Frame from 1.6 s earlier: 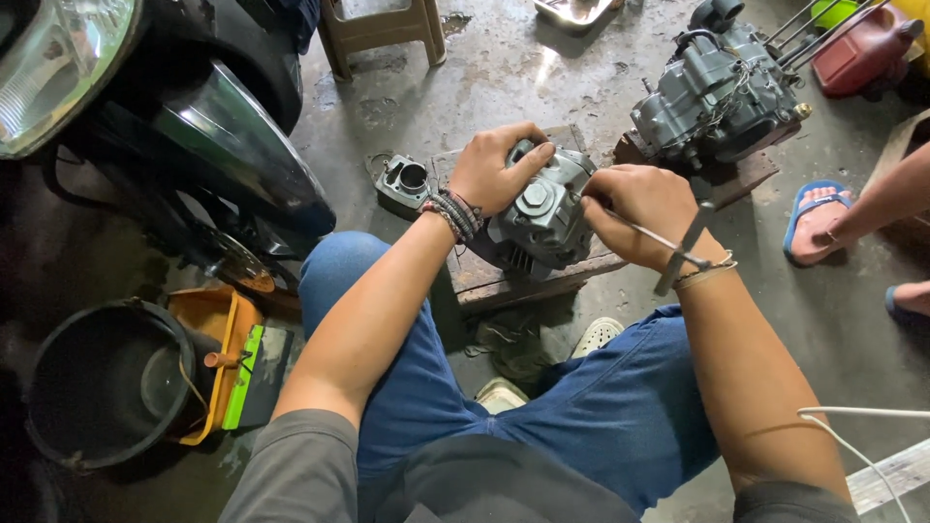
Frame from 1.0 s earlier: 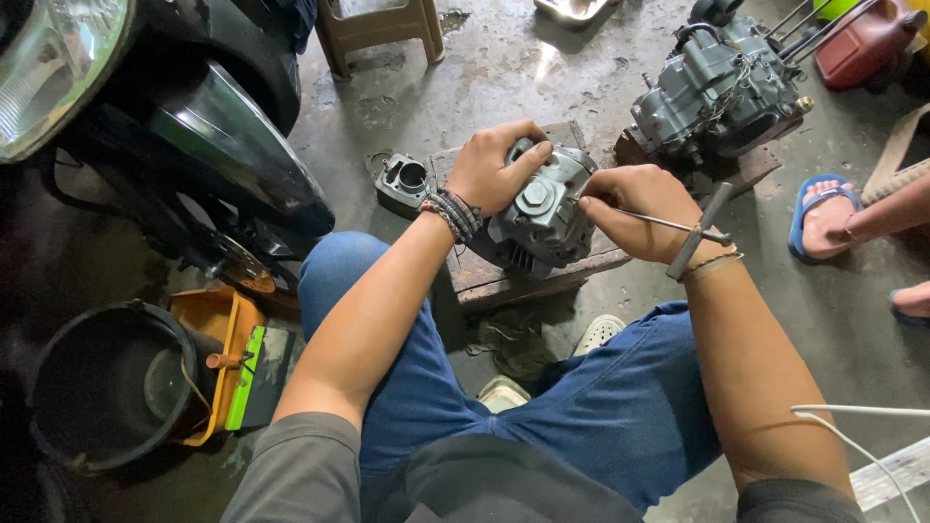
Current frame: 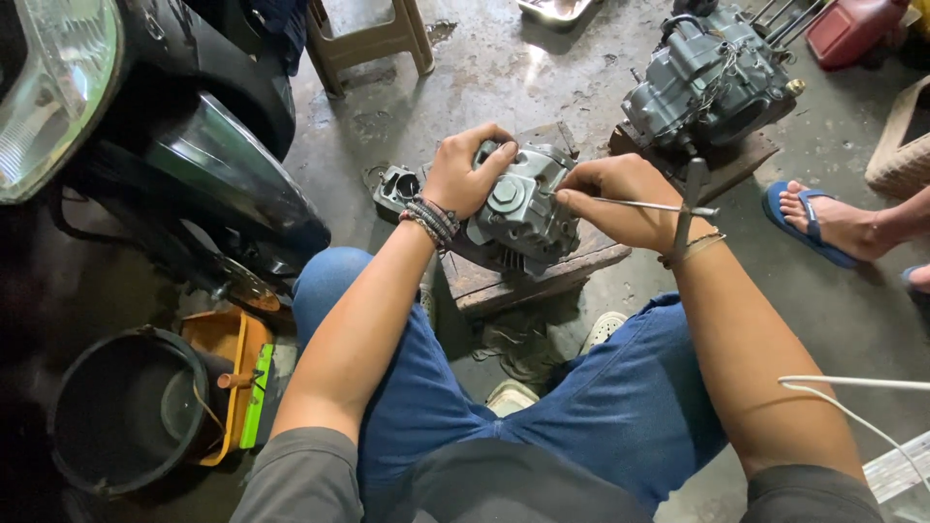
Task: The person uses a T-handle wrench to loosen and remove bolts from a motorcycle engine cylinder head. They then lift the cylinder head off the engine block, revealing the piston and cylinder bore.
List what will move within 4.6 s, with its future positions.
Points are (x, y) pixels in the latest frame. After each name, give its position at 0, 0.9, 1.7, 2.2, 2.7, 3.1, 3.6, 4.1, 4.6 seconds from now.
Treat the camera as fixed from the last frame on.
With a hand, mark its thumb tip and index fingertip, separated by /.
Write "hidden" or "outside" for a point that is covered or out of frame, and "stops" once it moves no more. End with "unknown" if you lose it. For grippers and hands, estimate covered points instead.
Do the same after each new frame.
metal T-handle wrench: (666, 206) (671, 200) (670, 200) (668, 202) (708, 193) (686, 192) (664, 193) (680, 178) (680, 174)
right hand: (558, 198)/(557, 199) (556, 191)/(553, 197) (562, 196)/(556, 202) (559, 203)/(559, 210) (597, 195)/(599, 211) (590, 201)/(599, 218) (580, 205)/(589, 221) (585, 195)/(594, 215) (582, 208)/(587, 219)

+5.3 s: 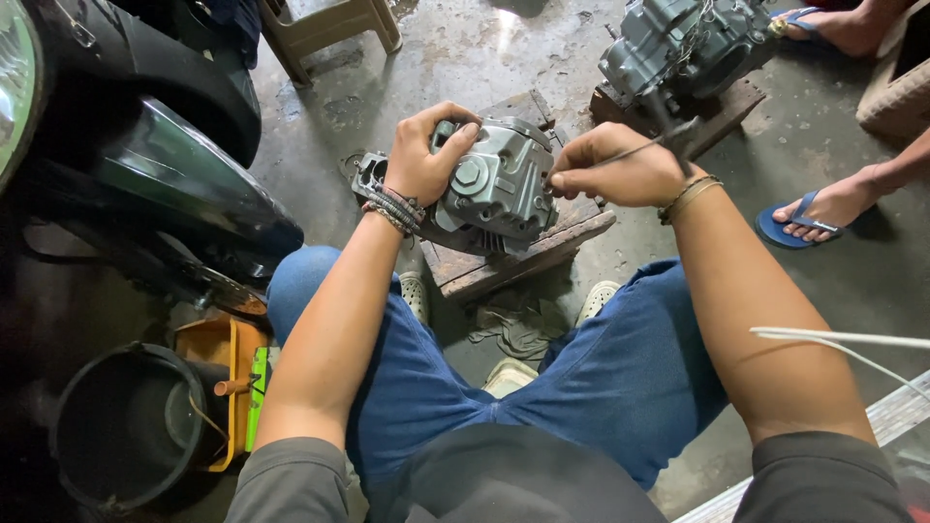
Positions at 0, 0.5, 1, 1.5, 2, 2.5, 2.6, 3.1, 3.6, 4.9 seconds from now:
metal T-handle wrench: (648, 144) (640, 158) (653, 142) (646, 153) (645, 153) (637, 155) (633, 160) (637, 147) (631, 164) (634, 155)
left hand: (476, 125)/(484, 122) (478, 127)/(483, 122) (475, 125)/(482, 119) (472, 119)/(481, 117) (451, 113)/(470, 115) (449, 117)/(467, 118) (447, 118)/(465, 119) (449, 121)/(468, 119) (456, 119)/(474, 116) (445, 121)/(464, 120)
right hand: (552, 184)/(551, 191) (551, 191)/(550, 198) (554, 175)/(553, 182) (548, 185)/(550, 196) (553, 176)/(554, 186) (539, 176)/(537, 187) (547, 176)/(549, 186) (535, 170)/(540, 185) (545, 189)/(542, 196) (541, 176)/(527, 179)

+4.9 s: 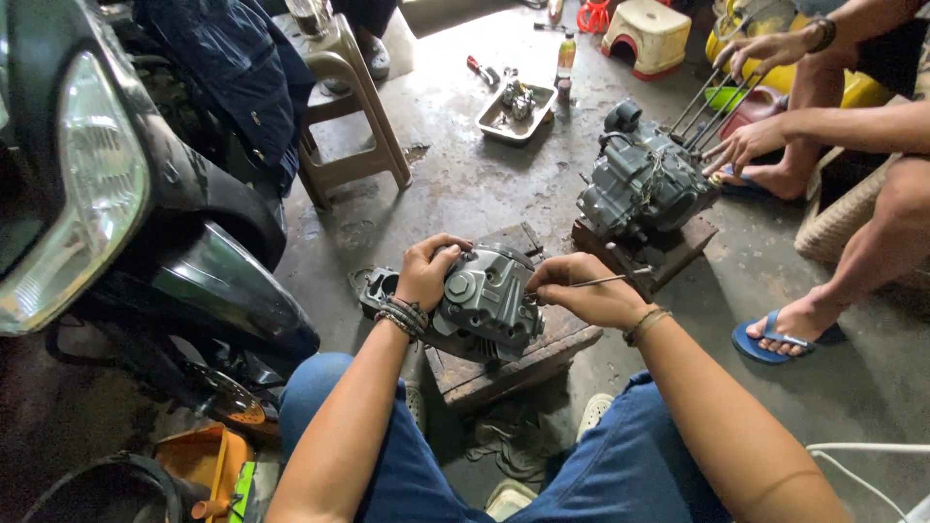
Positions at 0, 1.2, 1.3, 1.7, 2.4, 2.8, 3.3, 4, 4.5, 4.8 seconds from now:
metal T-handle wrench: (612, 279) (637, 301) (642, 300) (642, 302) (638, 308) (631, 320) (637, 320) stops
gray finned cylinder head: (485, 299) (497, 299) stops
left hand: (457, 248)/(472, 247) (469, 249)/(484, 247) (475, 249)/(490, 249) (484, 250)/(498, 252) (482, 249)/(494, 252) (482, 251)/(494, 252) (491, 253)/(502, 241) (489, 252)/(501, 248) stops
right hand: (537, 294)/(525, 296) (561, 299)/(550, 295) (561, 302)/(547, 296) (556, 299)/(543, 292) (563, 295)/(550, 288) (559, 301)/(549, 299) (558, 307)/(548, 298) (557, 304)/(547, 302) (567, 314)/(550, 312) (568, 311)/(549, 308)

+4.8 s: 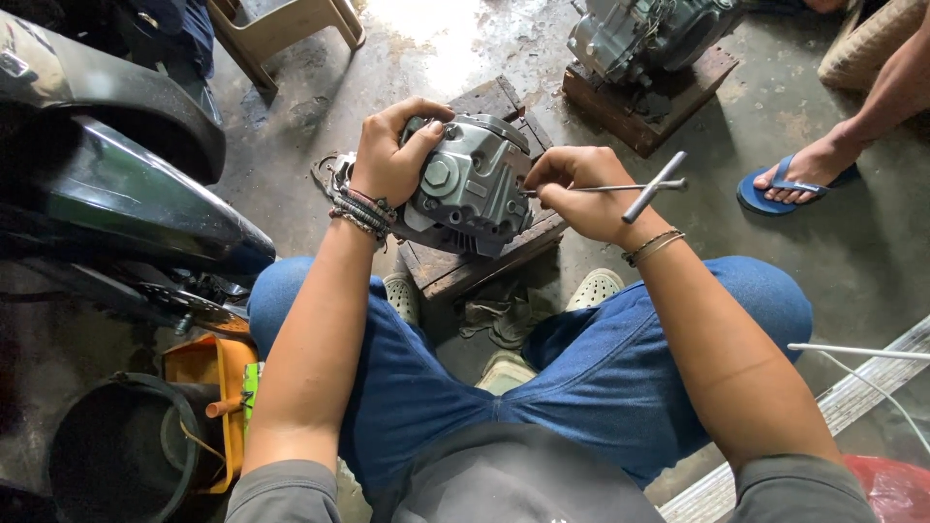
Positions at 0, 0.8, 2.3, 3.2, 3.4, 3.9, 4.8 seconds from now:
metal T-handle wrench: (634, 186) (626, 206) (636, 197) (633, 190) (636, 186) (641, 199) (628, 211)
right hand: (549, 190)/(526, 189) (551, 196)/(529, 191) (535, 185)/(521, 185) (536, 175)/(522, 173) (544, 180)/(531, 179) (545, 177)/(529, 173) (541, 185)/(523, 186)

